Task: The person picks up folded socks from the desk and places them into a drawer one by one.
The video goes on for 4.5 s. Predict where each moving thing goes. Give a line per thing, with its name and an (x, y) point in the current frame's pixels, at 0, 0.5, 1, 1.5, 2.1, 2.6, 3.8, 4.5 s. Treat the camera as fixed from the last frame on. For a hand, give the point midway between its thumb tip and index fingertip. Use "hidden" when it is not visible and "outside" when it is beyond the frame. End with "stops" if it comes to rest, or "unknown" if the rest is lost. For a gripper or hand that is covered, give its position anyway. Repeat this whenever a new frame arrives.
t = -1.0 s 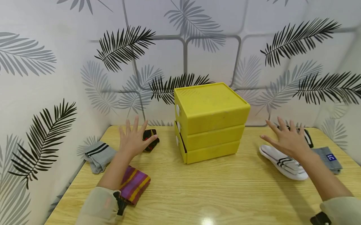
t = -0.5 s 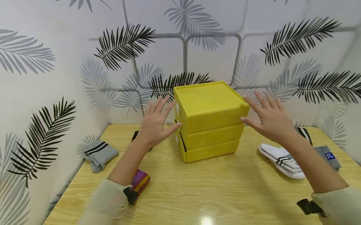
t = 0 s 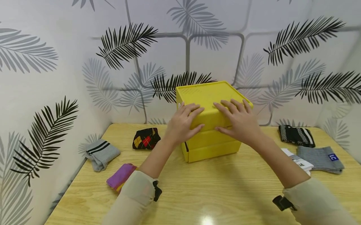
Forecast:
yellow drawer with white handle: (183, 113) (184, 115) (187, 121) (194, 125) (208, 126) (212, 125) (213, 122) (213, 121)
yellow drawer with white handle: (182, 129) (181, 129) (184, 135) (191, 139) (206, 144) (207, 142) (209, 138) (197, 140)
left hand: (203, 117) (213, 120) (222, 121) (197, 112) (208, 114) (204, 117) (199, 96) (194, 93)
right hand: (214, 116) (221, 119) (228, 119) (209, 124) (222, 121) (221, 119) (221, 114) (217, 118)

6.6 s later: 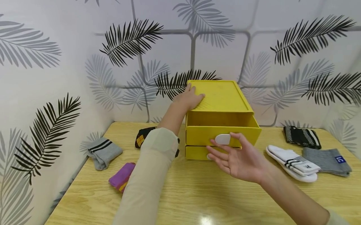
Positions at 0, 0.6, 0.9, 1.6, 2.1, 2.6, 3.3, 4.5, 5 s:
yellow drawer with white handle: (223, 137) (225, 144) (227, 150) (230, 163) stops
right hand: (218, 134) (222, 141) (223, 147) (225, 160) (225, 162) (233, 166) (287, 126) (280, 157) (280, 156)

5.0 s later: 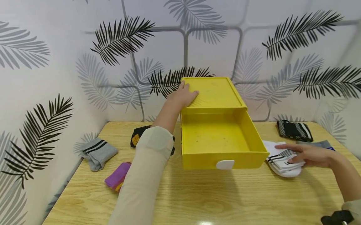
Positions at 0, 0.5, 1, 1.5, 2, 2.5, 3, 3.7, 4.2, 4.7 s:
white socks with black stripes: (283, 158) (283, 155) (288, 138) (288, 118) (263, 128) (238, 130) (231, 132) (234, 133) stops
right hand: (274, 150) (277, 146) (284, 131) (287, 112) (266, 117) (239, 122) (229, 128) (258, 119) (291, 125) (301, 151)

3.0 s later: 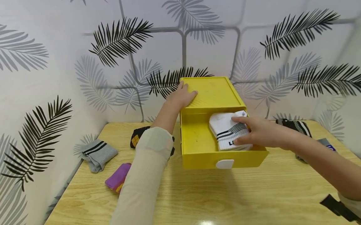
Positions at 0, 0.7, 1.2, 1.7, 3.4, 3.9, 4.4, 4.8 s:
gray socks with blue logo: (322, 146) (322, 146) (322, 146) (314, 150) (305, 158) (298, 159) (301, 152) (302, 135)
right hand: (228, 128) (256, 119) (290, 124) (300, 150) (291, 152) (290, 149) (297, 143) (301, 128)

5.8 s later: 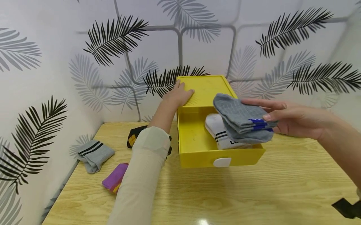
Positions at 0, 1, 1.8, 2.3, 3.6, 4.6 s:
yellow drawer with white handle: (222, 159) (222, 159) (222, 159) (222, 159) (222, 159) (217, 144)
gray socks with blue logo: (243, 120) (195, 133) stops
right hand: (250, 109) (197, 126) (230, 121) (225, 138) (210, 158) (205, 144)

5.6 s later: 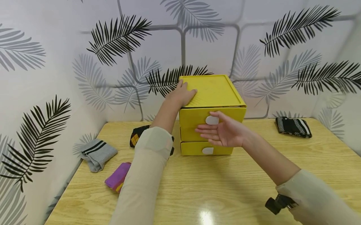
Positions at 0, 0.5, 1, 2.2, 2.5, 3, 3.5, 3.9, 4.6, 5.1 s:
yellow drawer with white handle: (195, 136) (195, 136) (210, 134) (213, 140) (214, 148) (218, 156) (221, 166) (221, 173) (220, 181) (220, 181)
right hand: (203, 119) (201, 127) (205, 132) (207, 140) (209, 147) (213, 155) (216, 164) (216, 172) (214, 177) (214, 178)

